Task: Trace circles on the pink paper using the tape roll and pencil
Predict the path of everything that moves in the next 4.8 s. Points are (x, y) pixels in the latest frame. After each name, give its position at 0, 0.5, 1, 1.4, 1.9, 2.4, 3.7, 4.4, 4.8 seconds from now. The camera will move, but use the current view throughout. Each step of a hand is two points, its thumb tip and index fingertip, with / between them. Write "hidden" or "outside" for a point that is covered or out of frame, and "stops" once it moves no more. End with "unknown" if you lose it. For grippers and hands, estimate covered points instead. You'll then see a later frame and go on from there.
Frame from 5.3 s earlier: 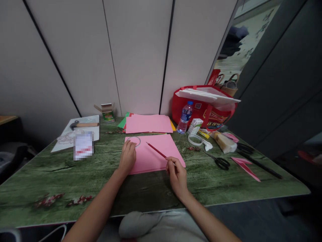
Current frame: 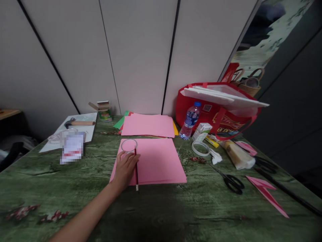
thin white tape roll: (129, 145) (129, 145) (128, 147) (131, 148) (135, 153) stops
red pencil: (136, 168) (164, 175) (140, 148) (137, 152) (143, 156) (144, 155) (137, 131) (134, 133) (128, 136)
pink paper sheets: (148, 159) (148, 159) (147, 161) (149, 163) (153, 169) stops
left hand: (136, 161)/(141, 157) (151, 169)/(151, 169) (121, 150)/(118, 142) (118, 152)/(116, 144) (125, 156)/(128, 155) (132, 161)/(137, 158) (133, 164)/(139, 158) (132, 163)/(137, 158) (132, 163)/(137, 161)

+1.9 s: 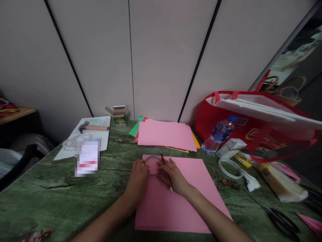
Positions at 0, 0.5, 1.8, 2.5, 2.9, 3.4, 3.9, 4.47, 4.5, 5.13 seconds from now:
red pencil: (167, 172) (168, 172) (158, 141) (155, 143) (148, 147) (144, 149) (142, 150) (148, 145) (148, 145) (158, 140)
left hand: (146, 171)/(150, 169) (153, 177)/(158, 173) (155, 181)/(160, 173) (155, 179)/(159, 174) (154, 180)/(158, 176) (155, 180)/(158, 177) (156, 181)/(159, 177) (157, 181)/(159, 178) (157, 180)/(159, 177) (155, 177)/(157, 177)
right hand: (160, 176)/(157, 173) (160, 173)/(157, 171) (153, 142)/(152, 148) (149, 146)/(148, 151) (144, 154)/(142, 151) (142, 156)/(138, 151) (141, 157)/(137, 151) (145, 151)/(143, 147) (146, 150)/(143, 147) (155, 146)/(154, 147)

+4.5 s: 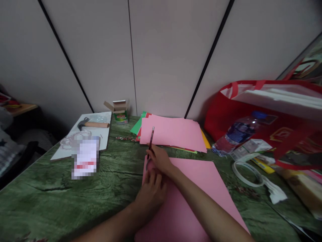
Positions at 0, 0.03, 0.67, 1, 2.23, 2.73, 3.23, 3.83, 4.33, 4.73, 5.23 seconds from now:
red pencil: (150, 145) (151, 144) (162, 139) (166, 141) (185, 167) (182, 161) (188, 178) (170, 209) (152, 198) (146, 197) (170, 207)
left hand: (160, 185)/(162, 182) (160, 185)/(162, 181) (158, 181)/(161, 181) (155, 180)/(161, 179) (161, 177)/(168, 177) (156, 174)/(161, 177) (156, 176)/(165, 178) (154, 176)/(163, 175) (153, 174)/(162, 170) (154, 170)/(163, 169) (153, 169)/(163, 170)
right hand: (147, 151)/(145, 146) (148, 150)/(146, 147) (159, 146)/(157, 146) (163, 148)/(160, 147) (173, 160)/(171, 160) (173, 160)/(172, 162) (176, 172)/(174, 174) (164, 205)/(157, 198) (154, 201)/(146, 186) (152, 194)/(144, 180) (164, 206)/(156, 197)

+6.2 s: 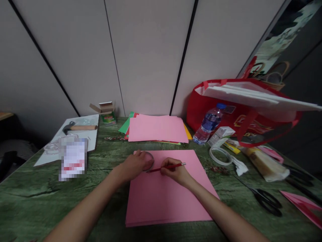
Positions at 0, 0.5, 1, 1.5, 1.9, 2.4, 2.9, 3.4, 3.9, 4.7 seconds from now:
thin white tape roll: (146, 160) (146, 160) (145, 160) (145, 161) (145, 161) (132, 142) (159, 161) (154, 160) stops
red pencil: (167, 167) (171, 160) (172, 157) (170, 157) (211, 178) (205, 180) (188, 180) (170, 137) (161, 137) (152, 140)
pink paper sheets: (168, 182) (168, 182) (168, 182) (168, 182) (168, 182) (167, 182) (152, 181) stops
left hand: (141, 163)/(152, 162) (140, 164)/(154, 162) (140, 164)/(153, 161) (136, 169)/(152, 164) (141, 173)/(142, 172) (133, 152)/(133, 153) (154, 173)/(157, 174) (150, 172)/(154, 171) (152, 173)/(155, 171) (153, 176)/(156, 174)
right hand: (161, 170)/(162, 169) (166, 158)/(168, 161) (167, 157)/(167, 158) (168, 157)/(162, 153) (200, 192)/(197, 175) (194, 194)/(193, 176) (177, 191)/(178, 175) (167, 137)/(164, 136) (157, 136)/(156, 139) (148, 143)/(147, 144)

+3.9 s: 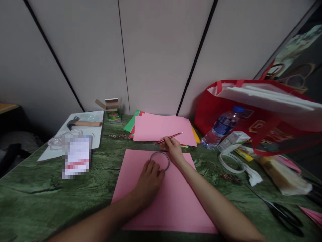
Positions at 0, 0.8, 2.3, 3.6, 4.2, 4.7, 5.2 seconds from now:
red pencil: (169, 138) (159, 141) (144, 145) (153, 140) (165, 136) (174, 142) (187, 160)
left hand: (158, 175)/(161, 173) (159, 179)/(162, 176) (158, 182)/(163, 175) (158, 171)/(163, 160) (158, 168)/(160, 163) (159, 167)/(161, 162) (163, 166)/(163, 161)
right hand: (165, 137)/(163, 140) (155, 144)/(154, 144) (146, 152)/(143, 155) (151, 148)/(149, 149) (159, 145)/(158, 148) (167, 148)/(165, 149) (174, 160)/(171, 159)

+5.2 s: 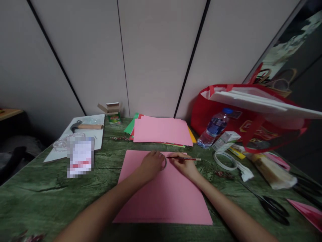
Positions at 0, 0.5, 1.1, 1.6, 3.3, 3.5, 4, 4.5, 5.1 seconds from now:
thin white tape roll: (158, 161) (158, 161) (158, 162) (158, 162) hidden (157, 161) (159, 162) (162, 152) (180, 162)
red pencil: (184, 159) (185, 176) (175, 188) (183, 175) (144, 149) (169, 136) (201, 160) (205, 159) (208, 160)
right hand: (172, 159)/(169, 158) (172, 171)/(170, 169) (165, 181)/(162, 181) (169, 173)/(171, 176) (146, 152)/(145, 153) (164, 139)/(166, 140) (199, 158)/(198, 163) (202, 156)/(201, 162) (207, 156)/(207, 164)

